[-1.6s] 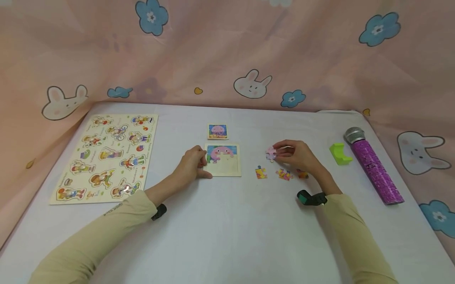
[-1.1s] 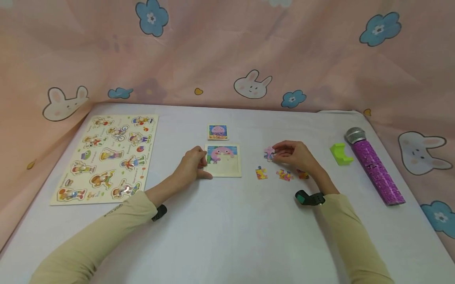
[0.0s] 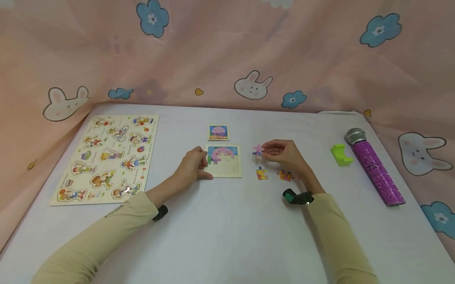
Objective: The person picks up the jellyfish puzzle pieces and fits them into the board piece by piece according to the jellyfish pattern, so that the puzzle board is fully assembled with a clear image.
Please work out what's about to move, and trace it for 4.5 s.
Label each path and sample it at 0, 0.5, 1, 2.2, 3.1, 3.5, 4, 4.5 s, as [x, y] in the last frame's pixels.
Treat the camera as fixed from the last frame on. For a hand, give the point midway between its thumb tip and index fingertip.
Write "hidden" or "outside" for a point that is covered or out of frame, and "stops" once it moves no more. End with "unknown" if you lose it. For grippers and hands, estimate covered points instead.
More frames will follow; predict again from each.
pink and purple jellyfish puzzle piece: [258, 151] [245, 152] [229, 156] [222, 159] stops
right hand: [268, 152] [255, 152] [241, 156] [232, 159] [231, 157] [230, 157] [246, 150] [272, 147]

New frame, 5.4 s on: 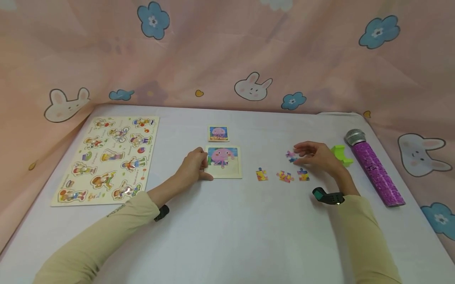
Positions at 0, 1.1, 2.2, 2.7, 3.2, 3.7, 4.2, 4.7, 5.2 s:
pink and blue puzzle piece: [291, 156] [295, 155] [293, 156] [291, 154] [281, 153] [267, 154] [254, 155] [243, 157] [233, 160]
right hand: [299, 154] [306, 153] [304, 154] [302, 153] [292, 152] [278, 153] [266, 154] [254, 156] [245, 159]

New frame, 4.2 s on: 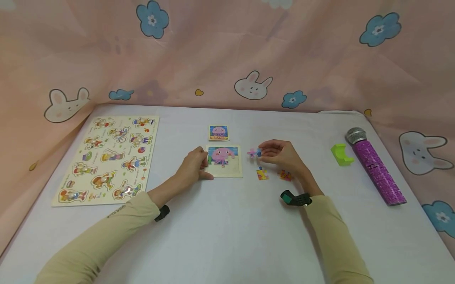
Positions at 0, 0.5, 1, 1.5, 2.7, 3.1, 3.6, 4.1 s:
pink and blue puzzle piece: [255, 154] [243, 156] [233, 159] stops
right hand: [266, 153] [255, 156] [245, 158] [243, 158] [245, 154] [263, 158] [272, 173] [270, 173]

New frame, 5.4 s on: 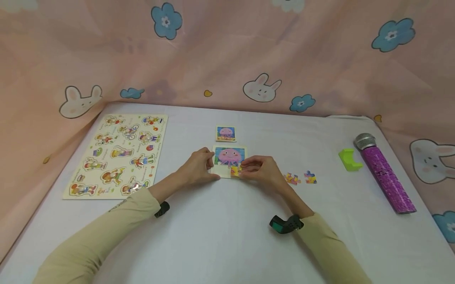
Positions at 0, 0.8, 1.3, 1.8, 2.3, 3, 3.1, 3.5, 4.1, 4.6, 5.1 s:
yellow corner puzzle piece with blue tab: [236, 170] [221, 169] stops
right hand: [247, 170] [232, 168] [229, 168] [225, 165] [226, 166] [222, 163] [222, 163] [226, 163] [235, 165] [270, 163] [301, 171]

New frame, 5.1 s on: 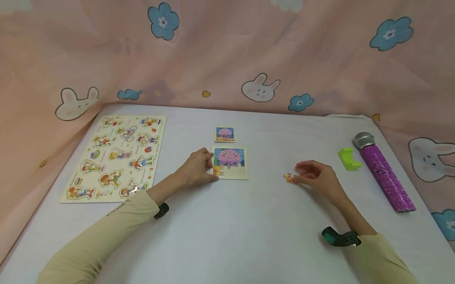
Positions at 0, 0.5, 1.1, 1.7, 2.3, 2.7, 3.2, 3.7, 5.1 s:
orange and pink puzzle piece: [291, 178] [292, 178] [285, 175] [284, 174] [270, 168] [255, 166] [237, 167] [229, 170] [228, 170]
right hand: [301, 171] [299, 177] [293, 174] [293, 175] [279, 168] [265, 166] [245, 167] [240, 169] [237, 166]

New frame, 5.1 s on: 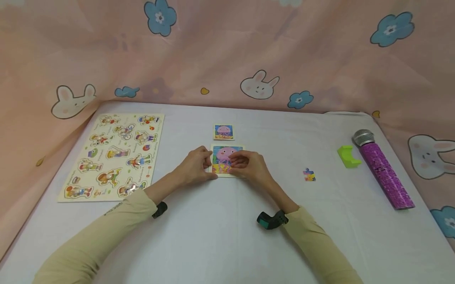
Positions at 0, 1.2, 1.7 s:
right hand: [236, 164] [271, 160] [311, 162]

